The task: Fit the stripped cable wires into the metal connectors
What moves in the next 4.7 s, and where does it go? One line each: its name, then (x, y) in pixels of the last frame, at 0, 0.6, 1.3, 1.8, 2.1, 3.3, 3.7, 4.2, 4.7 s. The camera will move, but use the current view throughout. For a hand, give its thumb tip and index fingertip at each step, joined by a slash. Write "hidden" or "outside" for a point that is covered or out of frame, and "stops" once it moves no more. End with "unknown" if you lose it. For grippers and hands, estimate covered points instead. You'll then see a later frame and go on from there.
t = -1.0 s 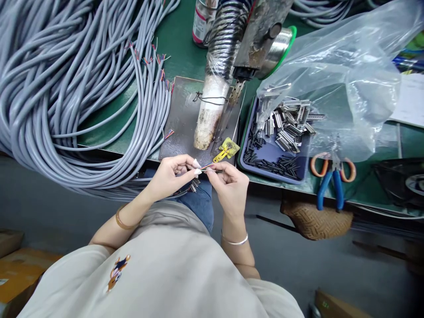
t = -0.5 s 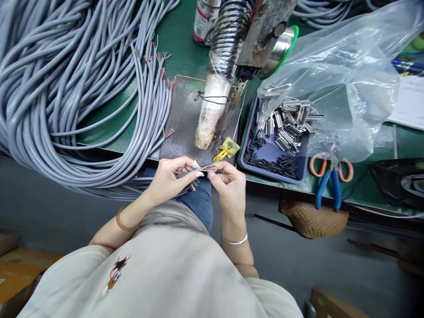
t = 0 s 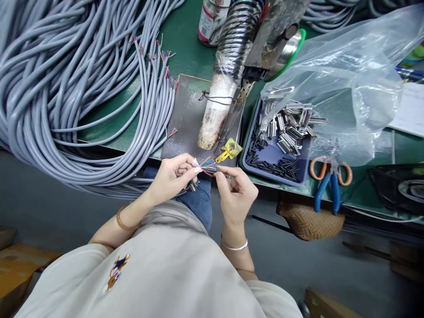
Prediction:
left hand: (206, 169)/(196, 171) (206, 178)/(201, 178) (205, 173)/(196, 179) (200, 170)/(193, 177) (197, 171)/(192, 179) (208, 179)/(199, 174) (207, 176)/(203, 177) (208, 178)/(203, 178) (206, 176)/(196, 178)
right hand: (216, 173)/(212, 170) (214, 175)/(212, 172) (208, 173)/(207, 173) (205, 172)/(204, 176) (203, 170)/(201, 173) (205, 175)/(204, 177) (209, 171)/(208, 176) (208, 172)/(208, 178) (206, 174)/(203, 173)

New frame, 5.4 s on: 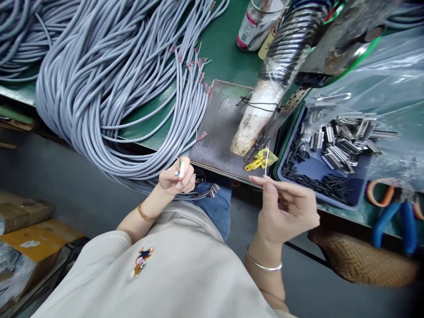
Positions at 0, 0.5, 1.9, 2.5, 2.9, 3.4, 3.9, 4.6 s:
grey cable with stripped coloured wires: (180, 172) (237, 189) (219, 164) (233, 171) (233, 170) (239, 166) stops
metal multi-pin connector: hidden hidden (327, 160) (283, 187) (249, 170) (255, 167) stops
thin piece of solder wire: (266, 163) (349, 192) (303, 119) (298, 152) hidden hidden hidden hidden
left hand: (182, 172)/(179, 172) (252, 197)/(231, 195) (227, 169)/(216, 167) (245, 176)/(231, 173) (247, 175)/(231, 176) (253, 171)/(235, 173) stops
right hand: (265, 181)/(270, 183) (337, 228)/(338, 214) (323, 166)/(329, 171) (298, 190)/(306, 198) (257, 180)/(257, 179) (257, 176)/(259, 183) (257, 174)/(258, 179) (256, 172)/(256, 176)

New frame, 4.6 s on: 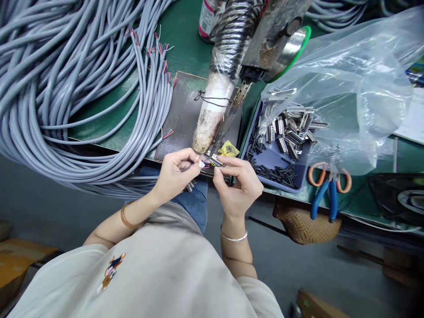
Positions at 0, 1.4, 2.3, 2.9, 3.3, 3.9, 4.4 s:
left hand: (211, 165)/(198, 170) (205, 166)/(199, 169) (201, 166)/(203, 172) (203, 168)/(201, 173) (208, 172)/(198, 174) (204, 166)/(200, 171) (203, 164)/(201, 170)
right hand: (216, 167)/(215, 172) (213, 168)/(214, 173) (211, 167)/(212, 173) (209, 171)/(211, 177) (262, 188)/(282, 183) (210, 170)/(212, 174) (209, 168)/(211, 170)

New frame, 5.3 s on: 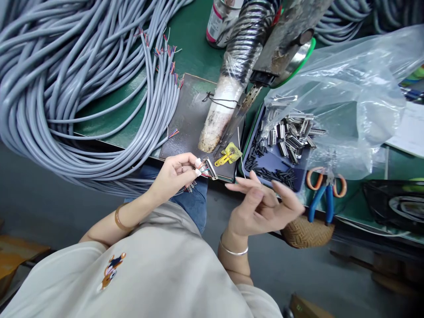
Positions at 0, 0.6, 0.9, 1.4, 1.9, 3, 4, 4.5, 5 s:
grey cable with stripped coloured wires: (198, 170) (203, 167) (204, 163) (205, 161) (203, 163) (206, 160) (206, 161) (204, 161) (202, 164)
metal multi-pin connector: (211, 169) (212, 163) (215, 161) (219, 159) (214, 161) (219, 159) (215, 158) stops
left hand: (203, 174)/(199, 171) (209, 173)/(200, 170) (208, 166)/(201, 169) (210, 164)/(204, 167) (209, 167)/(203, 164) (210, 162)/(204, 167) (205, 163)/(208, 170) (206, 164)/(205, 169) (204, 166)/(204, 168)
right hand: (253, 188)/(268, 184) (215, 174)/(216, 176) (216, 171)/(218, 176) (216, 168)/(219, 171) (219, 170)/(220, 176) (215, 166)/(218, 168) (215, 166)/(215, 171) (211, 166)/(213, 171) (230, 173)/(230, 171)

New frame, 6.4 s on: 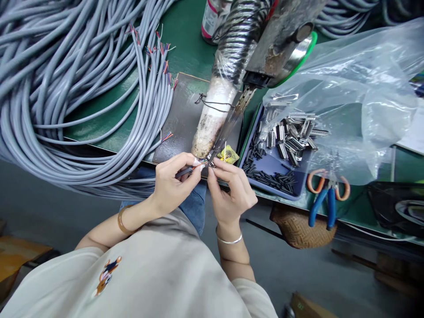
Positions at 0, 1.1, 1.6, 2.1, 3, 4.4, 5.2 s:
grey cable with stripped coloured wires: (197, 165) (198, 165) (197, 168) (195, 172) (198, 167) (191, 182) (198, 192)
metal multi-pin connector: (210, 163) (210, 163) (209, 165) (206, 166) (211, 165) (211, 182) (208, 185)
thin piece of solder wire: (225, 152) (227, 150) (227, 153) (231, 156) (230, 147) hidden (239, 140)
left hand: (201, 167)/(198, 172) (202, 166)/(201, 172) (201, 170)/(201, 176) (198, 175)/(194, 176) (200, 168)/(197, 174) (189, 186)/(195, 180) (196, 198)/(201, 202)
right hand: (209, 169)/(209, 172) (210, 171)/(210, 179) (210, 176)/(211, 181) (232, 183)/(240, 181) (210, 173)/(212, 179) (228, 196)/(232, 199) (210, 181)/(214, 188)

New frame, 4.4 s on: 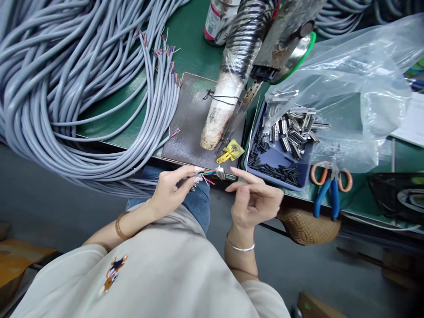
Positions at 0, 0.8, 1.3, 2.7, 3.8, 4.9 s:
grey cable with stripped coloured wires: (200, 174) (207, 183) (203, 178) (206, 158) (207, 157) (202, 173)
metal multi-pin connector: (220, 173) (217, 176) (217, 178) (222, 156) (220, 154) (214, 169)
thin piece of solder wire: hidden (246, 133) (242, 139) (237, 137) hidden (261, 162)
left hand: (199, 178)/(203, 173) (206, 189)/(211, 192) (211, 185)/(203, 181) (210, 161)/(207, 164) (210, 159)/(209, 163) (212, 177)/(203, 176)
right hand: (237, 186)/(241, 188) (218, 173)/(222, 179) (225, 171)/(227, 176) (218, 164)/(220, 166) (218, 163)/(217, 162) (262, 192)/(283, 190)

